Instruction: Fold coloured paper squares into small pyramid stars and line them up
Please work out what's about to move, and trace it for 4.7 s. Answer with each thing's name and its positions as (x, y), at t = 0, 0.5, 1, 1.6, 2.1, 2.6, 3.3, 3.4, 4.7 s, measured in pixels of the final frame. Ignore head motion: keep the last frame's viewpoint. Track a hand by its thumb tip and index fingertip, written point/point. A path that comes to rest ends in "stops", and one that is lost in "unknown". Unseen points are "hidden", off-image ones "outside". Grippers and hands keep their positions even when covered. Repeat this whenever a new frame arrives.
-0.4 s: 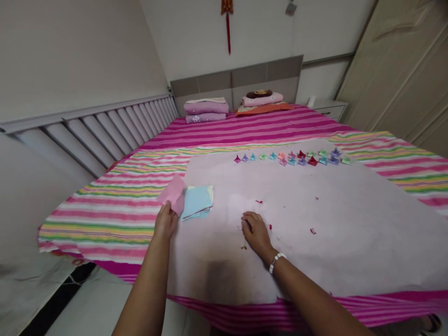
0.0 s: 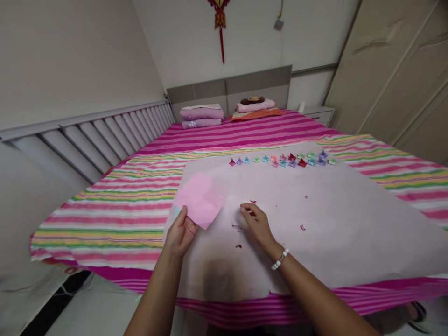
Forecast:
pink paper square: (200, 201) (254, 237) (267, 241) (252, 228) (255, 242) (257, 240) (268, 247) (268, 248) (279, 264)
left hand: (187, 205)/(192, 197) (253, 228)/(251, 222) (265, 248)/(260, 238) (257, 235)/(258, 235) (259, 246)/(260, 243) (268, 253)/(270, 252) (265, 255)/(251, 232) (268, 255)/(258, 238) (274, 258)/(268, 251)
right hand: (242, 208)/(239, 208) (256, 228)/(256, 225) (280, 234)/(286, 238) (271, 255)/(274, 230) (281, 264)/(264, 258) (270, 255)/(274, 238) (273, 255)/(268, 246) (272, 256)/(267, 247) (277, 244)/(283, 253)

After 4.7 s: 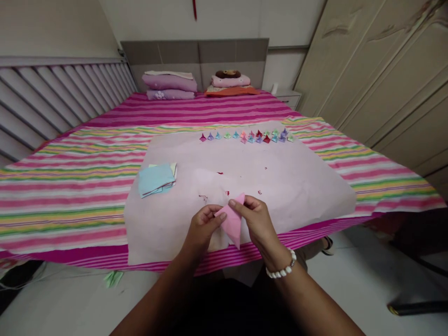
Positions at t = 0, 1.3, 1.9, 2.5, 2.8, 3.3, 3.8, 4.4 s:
pink paper square: (232, 218) (229, 217) (227, 219) (224, 222) (225, 216) (222, 208) (228, 208) (227, 206)
left hand: (227, 214)/(224, 210) (227, 211)/(224, 206) (224, 217)/(221, 198) (219, 219)/(221, 201) (224, 213)/(225, 215) (214, 201)/(225, 201) (218, 202)/(226, 205) (225, 218)/(216, 201)
right hand: (230, 201)/(235, 209) (226, 214)/(227, 208) (227, 215)/(222, 208) (231, 217)/(221, 212) (230, 211)/(227, 208) (232, 219)/(229, 200) (230, 211)/(231, 210) (231, 212)/(232, 210)

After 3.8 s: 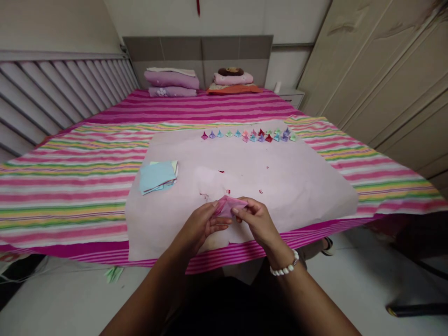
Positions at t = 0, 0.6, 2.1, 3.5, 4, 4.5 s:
left hand: (220, 200)/(227, 203) (226, 216)/(217, 199) (220, 214)/(222, 219) (222, 214)/(227, 207) (215, 219)/(231, 210) (224, 214)/(225, 208)

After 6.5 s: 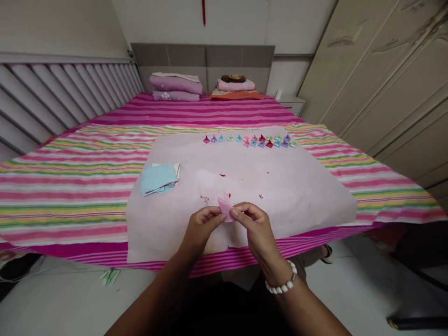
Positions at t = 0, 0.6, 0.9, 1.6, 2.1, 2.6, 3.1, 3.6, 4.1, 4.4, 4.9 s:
left hand: (227, 215)/(226, 211) (222, 212)/(225, 209) (225, 213)/(224, 207) (222, 213)/(225, 209) (228, 221)/(237, 208) (226, 212)/(224, 201) (229, 214)/(224, 209) (231, 217)/(229, 212) (227, 216)/(229, 209) (225, 215)/(230, 212) (230, 216)/(229, 214)

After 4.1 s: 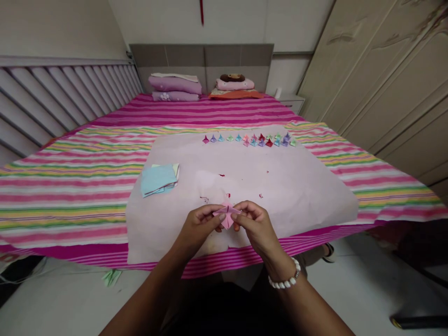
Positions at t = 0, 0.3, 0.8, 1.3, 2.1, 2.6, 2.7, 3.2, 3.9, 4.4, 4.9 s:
left hand: (226, 216)/(228, 209) (224, 216)/(229, 212) (229, 217)/(228, 214) (226, 216)/(226, 207) (222, 209)/(224, 211) (227, 214)/(226, 213) (227, 214)/(225, 211) (223, 218)/(220, 218) (232, 218)/(229, 214) (222, 217)/(228, 219) (228, 215)/(232, 213)
right hand: (231, 214)/(233, 211) (234, 215)/(234, 211) (232, 216)/(232, 211) (230, 216)/(230, 208) (229, 214)/(230, 217) (232, 212)/(233, 216) (232, 211)/(230, 216) (230, 214)/(231, 221) (230, 213)/(229, 216) (231, 214)/(229, 212) (233, 208)/(226, 208)

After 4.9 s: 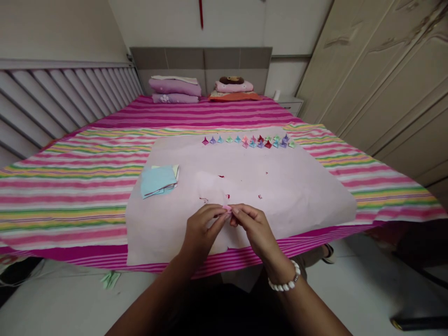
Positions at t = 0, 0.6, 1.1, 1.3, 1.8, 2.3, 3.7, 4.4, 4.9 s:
left hand: (227, 216)/(231, 213) (230, 213)/(228, 210) (224, 205)/(222, 218) (228, 211)/(224, 215) (226, 210)/(223, 214) (226, 217)/(220, 213) (228, 216)/(223, 216) (224, 216)/(223, 218) (227, 219)/(230, 211)
right hand: (232, 208)/(225, 209) (223, 220)/(226, 225) (219, 222)/(224, 233) (221, 220)/(225, 231) (224, 222)/(225, 210) (228, 216)/(232, 208) (231, 218)/(227, 216) (229, 216)/(235, 192) (228, 217)/(236, 204)

